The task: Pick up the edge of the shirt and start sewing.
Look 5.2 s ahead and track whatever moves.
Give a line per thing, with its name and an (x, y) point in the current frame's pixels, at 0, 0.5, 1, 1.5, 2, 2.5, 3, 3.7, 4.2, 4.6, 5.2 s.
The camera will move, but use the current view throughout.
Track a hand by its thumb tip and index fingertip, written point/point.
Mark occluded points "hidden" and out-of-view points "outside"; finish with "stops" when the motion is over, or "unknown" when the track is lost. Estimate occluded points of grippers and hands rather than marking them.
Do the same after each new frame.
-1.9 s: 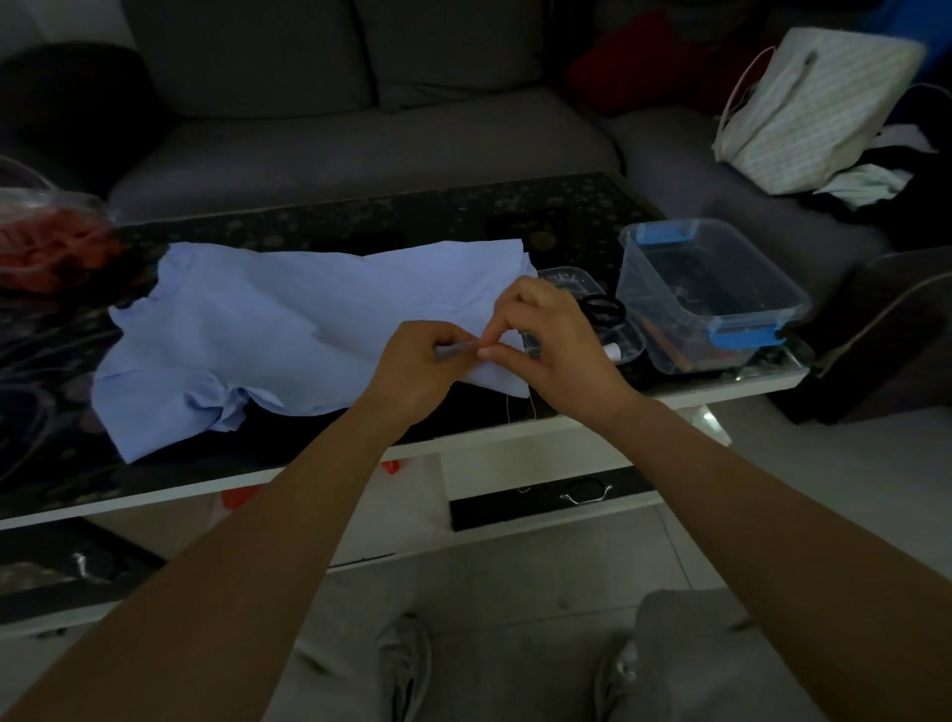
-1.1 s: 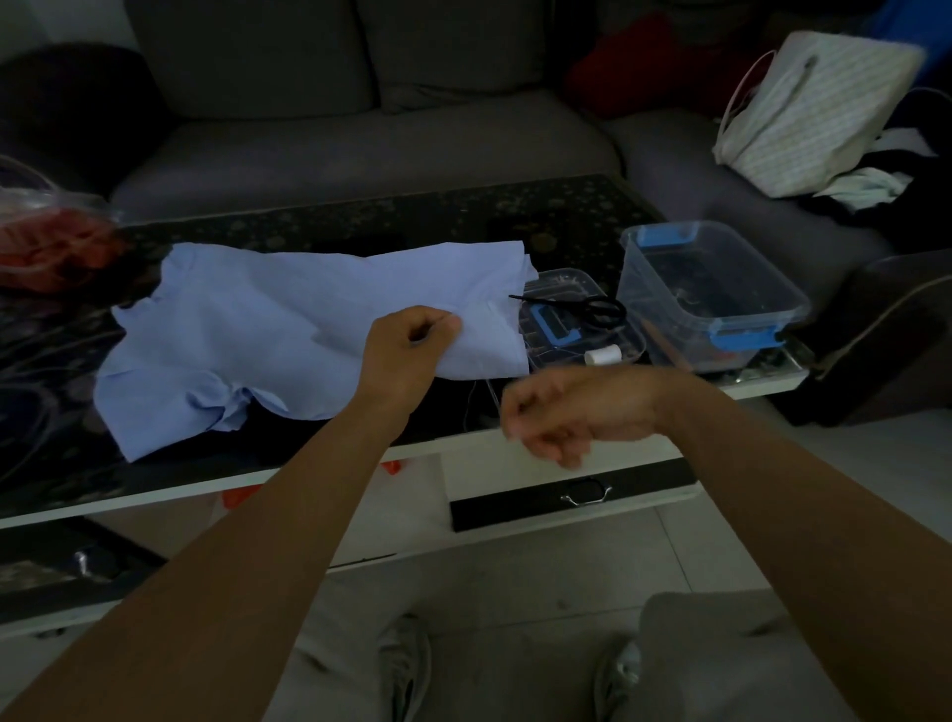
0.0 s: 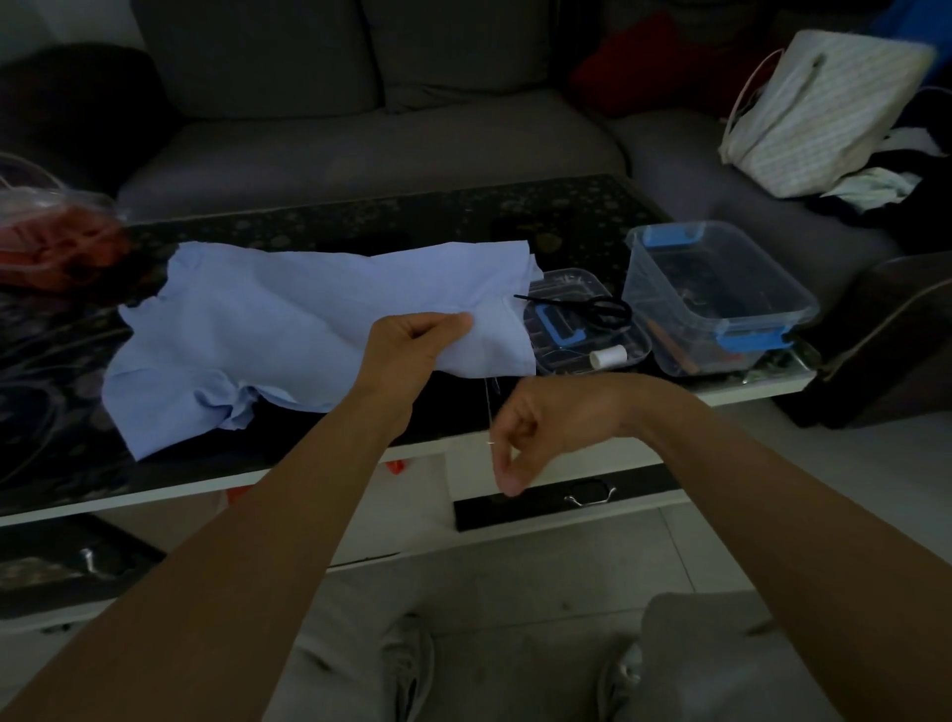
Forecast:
needle with white thread: (495, 442) (502, 324) (512, 459) (503, 324) (501, 409) (534, 316) (540, 315) (506, 340) (504, 345) (506, 353) (501, 353)
left hand: (467, 318)/(470, 323) (474, 324)/(481, 326) (464, 318)/(467, 320) (472, 320)/(479, 326) (468, 319)/(473, 320) (475, 326)/(481, 330) (475, 325)/(481, 321) (475, 325)/(485, 324) (475, 328)/(485, 326) (479, 335)/(489, 337) (475, 339)/(479, 342)
right hand: (506, 490)/(505, 482) (481, 337)/(498, 334) (515, 488)/(514, 484) (478, 334)/(498, 333) (502, 437)/(505, 437) (514, 319)/(516, 330) (523, 324)/(520, 329) (521, 343)/(499, 332) (524, 346)/(500, 334) (522, 355)/(495, 317) (517, 356)/(503, 352)

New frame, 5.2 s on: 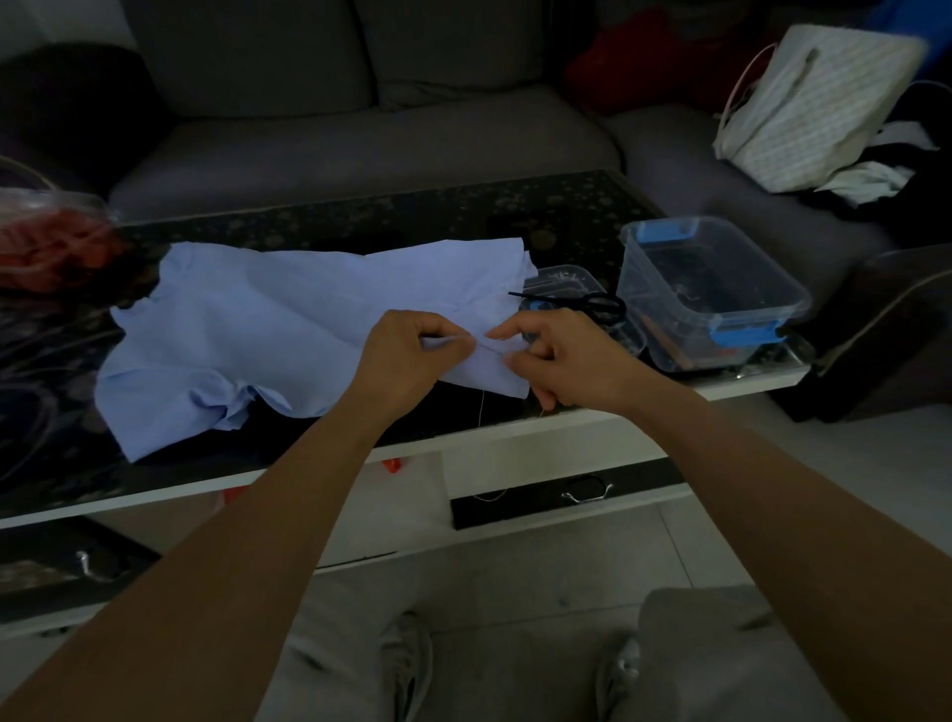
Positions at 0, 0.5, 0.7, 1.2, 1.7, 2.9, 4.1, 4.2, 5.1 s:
needle with white thread: (495, 350) (505, 350) (505, 346) (497, 342) (490, 339) (460, 346) (482, 331) (467, 375) (497, 317)
right hand: (510, 353)/(497, 349) (515, 352)/(500, 351) (515, 347)/(504, 349) (511, 343)/(506, 356) (505, 340)/(502, 349) (460, 346)/(468, 348) (478, 333)/(487, 339) (461, 383)/(465, 386) (473, 328)/(486, 330)

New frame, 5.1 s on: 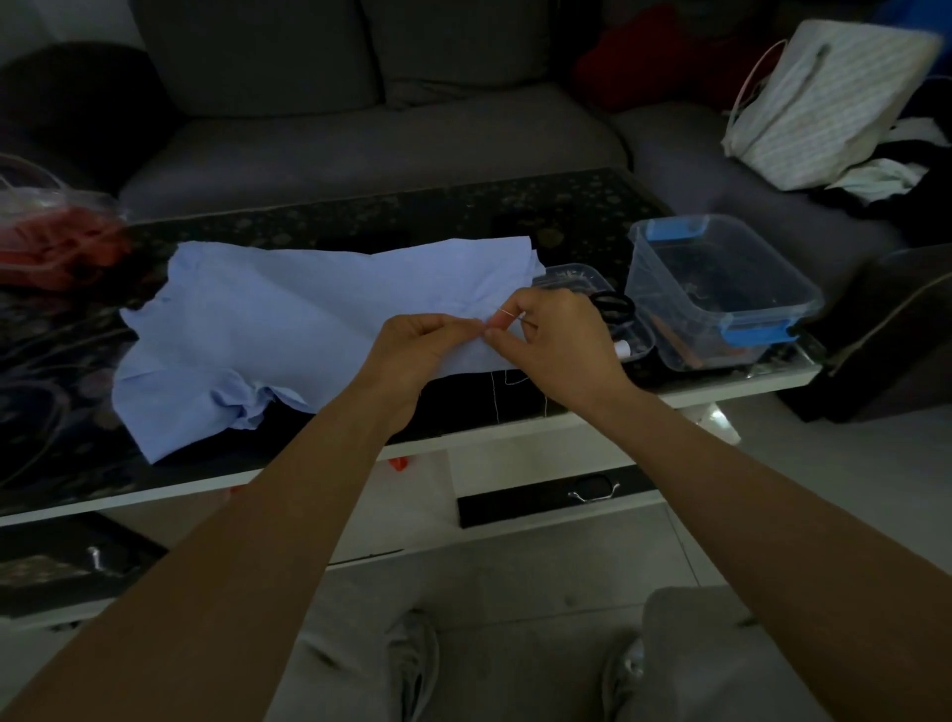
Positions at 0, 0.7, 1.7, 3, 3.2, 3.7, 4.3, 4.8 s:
needle with white thread: (506, 316) (512, 318) (544, 301) (511, 324) (512, 337) (506, 339) (507, 344) (507, 347)
right hand: (482, 326)/(495, 329) (473, 335)/(494, 335) (522, 319)/(534, 336) (534, 328)/(513, 329) (532, 338)/(505, 337) (523, 334)/(496, 332) (528, 340)/(504, 337) (527, 352)/(515, 353)

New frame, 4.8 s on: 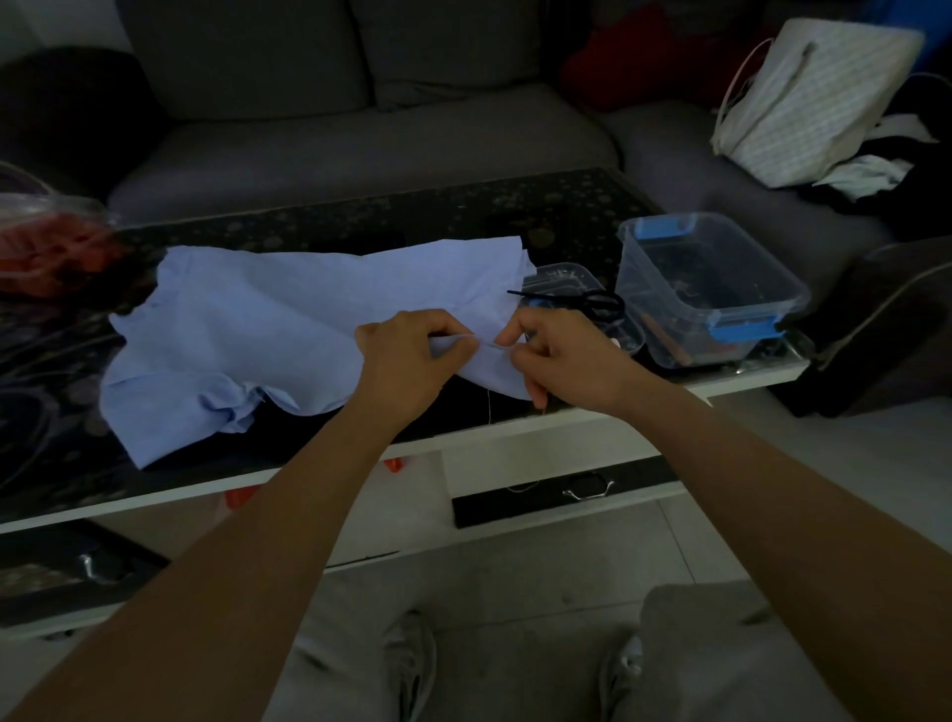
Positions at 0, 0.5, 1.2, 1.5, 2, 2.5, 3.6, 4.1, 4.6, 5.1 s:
needle with white thread: (497, 347) (492, 344) (490, 338) (496, 339) (498, 328) (497, 322) (483, 325) (461, 339) (493, 460) (482, 319)
left hand: (478, 330)/(476, 344) (476, 329)/(473, 347) (466, 331)/(470, 343) (462, 335)/(470, 344) (465, 331)/(476, 331) (463, 324)/(479, 327) (472, 321)/(482, 333) (459, 329)/(469, 353) (446, 308)/(454, 313) (455, 315)/(460, 319)
right hand: (517, 351)/(505, 353) (506, 345)/(490, 345) (506, 336)/(488, 346) (509, 341)/(488, 345) (506, 332)/(498, 346) (502, 328)/(500, 346) (490, 329)/(489, 317) (462, 332)/(468, 336) (508, 464)/(499, 473) (463, 330)/(483, 332)

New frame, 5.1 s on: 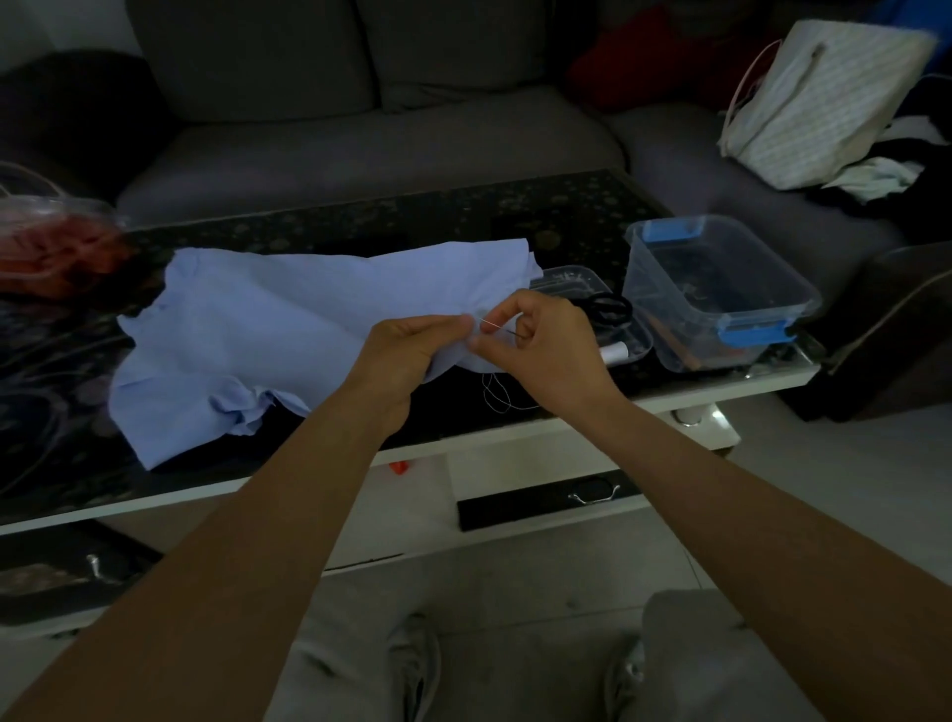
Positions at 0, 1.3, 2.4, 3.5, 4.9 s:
needle with white thread: (489, 323) (494, 332) (490, 351) (504, 335) (507, 330)
left hand: (462, 318)/(467, 322) (464, 320)/(472, 324) (464, 322)/(468, 318) (468, 352)/(475, 334) (476, 337)/(477, 339)
right hand: (470, 334)/(490, 335) (475, 325)/(491, 331) (484, 363)/(494, 369) (499, 333)/(514, 349) (501, 335)/(505, 345)

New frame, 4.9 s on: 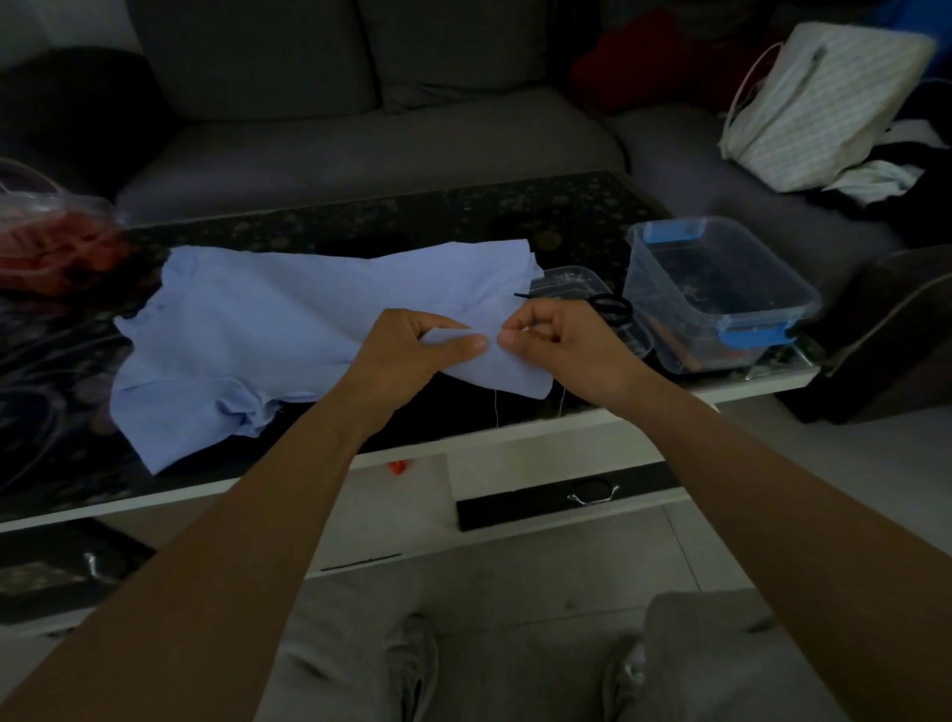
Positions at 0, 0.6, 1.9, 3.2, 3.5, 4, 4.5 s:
needle with white thread: (509, 330) (503, 335) (498, 347) (493, 349) stops
right hand: (503, 335)/(506, 345) (514, 333)/(501, 336) (513, 345)/(492, 338) (507, 355)/(499, 357) (501, 355)/(499, 360) (495, 354)/(503, 362) (498, 351)/(491, 360)

